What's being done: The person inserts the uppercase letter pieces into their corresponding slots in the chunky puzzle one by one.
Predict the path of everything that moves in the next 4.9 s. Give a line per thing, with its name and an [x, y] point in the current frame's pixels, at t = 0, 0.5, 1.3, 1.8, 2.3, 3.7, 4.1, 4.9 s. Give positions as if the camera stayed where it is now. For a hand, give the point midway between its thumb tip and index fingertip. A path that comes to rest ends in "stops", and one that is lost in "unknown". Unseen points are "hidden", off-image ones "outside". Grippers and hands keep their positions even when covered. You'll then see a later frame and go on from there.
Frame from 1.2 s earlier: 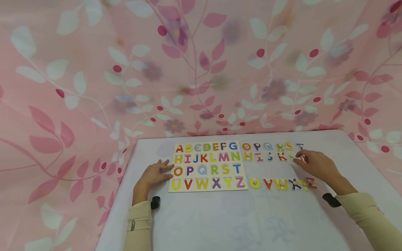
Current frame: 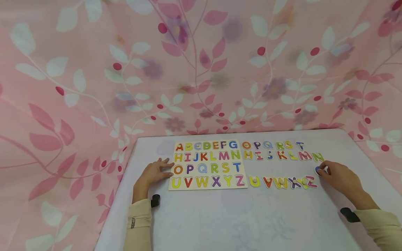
blue letter G piece: [320, 169] [288, 152] [236, 143] [232, 144] stops
yellow-green letter H piece: [247, 155] [247, 155] [247, 155] [247, 155] [247, 155] [232, 153] [198, 155] [177, 157]
right hand: [319, 173] [287, 155] [236, 143] [230, 144] [232, 142] [231, 153] [198, 157] [177, 158]

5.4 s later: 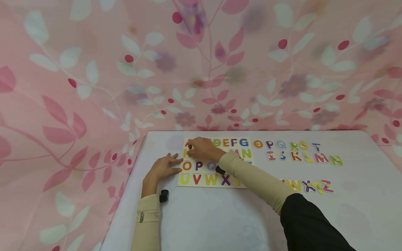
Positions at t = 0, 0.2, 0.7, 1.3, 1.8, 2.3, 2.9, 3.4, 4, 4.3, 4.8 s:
pink letter I piece: [271, 156] [271, 156] hidden hidden [271, 154] [241, 152] [201, 152] [196, 153] stops
right hand: [188, 152] [196, 151] [229, 152] [262, 153] [269, 156] [239, 152] [201, 152] [194, 154] [205, 151] [224, 152] [252, 153]

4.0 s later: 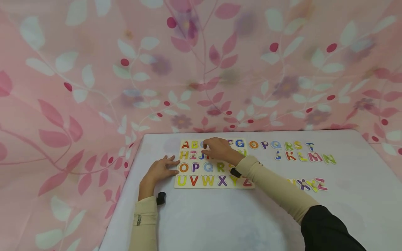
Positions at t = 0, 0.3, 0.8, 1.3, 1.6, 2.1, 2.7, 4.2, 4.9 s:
blue letter J piece: [278, 155] [278, 155] [278, 155] [278, 155] [279, 155] [266, 153] [226, 154] [201, 155] [201, 155]
right hand: [202, 152] [220, 153] [248, 154] [273, 154] [279, 156] [267, 151] [225, 153] [208, 150] [248, 150]

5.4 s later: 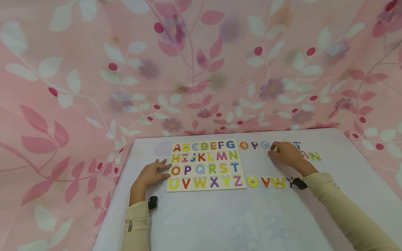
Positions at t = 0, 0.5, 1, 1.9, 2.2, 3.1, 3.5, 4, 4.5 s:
red letter K piece: [279, 155] [278, 155] [257, 153] [200, 156] stops
right hand: [270, 153] [276, 155] [256, 152] [198, 156] [196, 158] [201, 156] [218, 154] [250, 155] [276, 156]

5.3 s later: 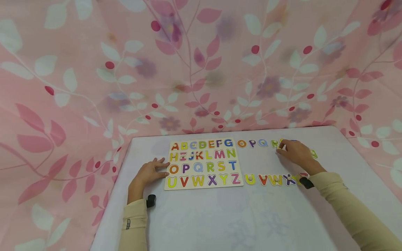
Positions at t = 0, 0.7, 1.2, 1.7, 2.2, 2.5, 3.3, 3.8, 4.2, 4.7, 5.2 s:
yellow letter L piece: [280, 150] [234, 148] [213, 153] [206, 155] stops
pink letter M piece: [298, 153] [298, 153] [298, 153] [298, 153] [298, 153] [298, 153] [298, 153] [298, 152] [297, 152] [273, 151] [243, 148]
right hand: [278, 151] [233, 148] [212, 152] [205, 156] [207, 154] [221, 150] [273, 148] [297, 152] [298, 153] [274, 151] [243, 149]

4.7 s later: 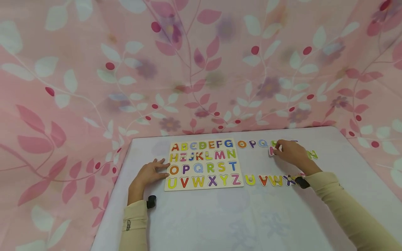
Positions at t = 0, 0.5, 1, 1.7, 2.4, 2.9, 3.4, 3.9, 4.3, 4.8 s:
pink letter M piece: [273, 151] [243, 149] [222, 153] stops
green letter N piece: [312, 154] [312, 154] [312, 154] [312, 154] [312, 154] [311, 154] [310, 153] [311, 153] [291, 152] [254, 150]
right hand: [274, 152] [244, 149] [222, 153] [219, 156] [252, 148] [286, 151] [310, 154] [312, 155] [292, 153] [255, 150]

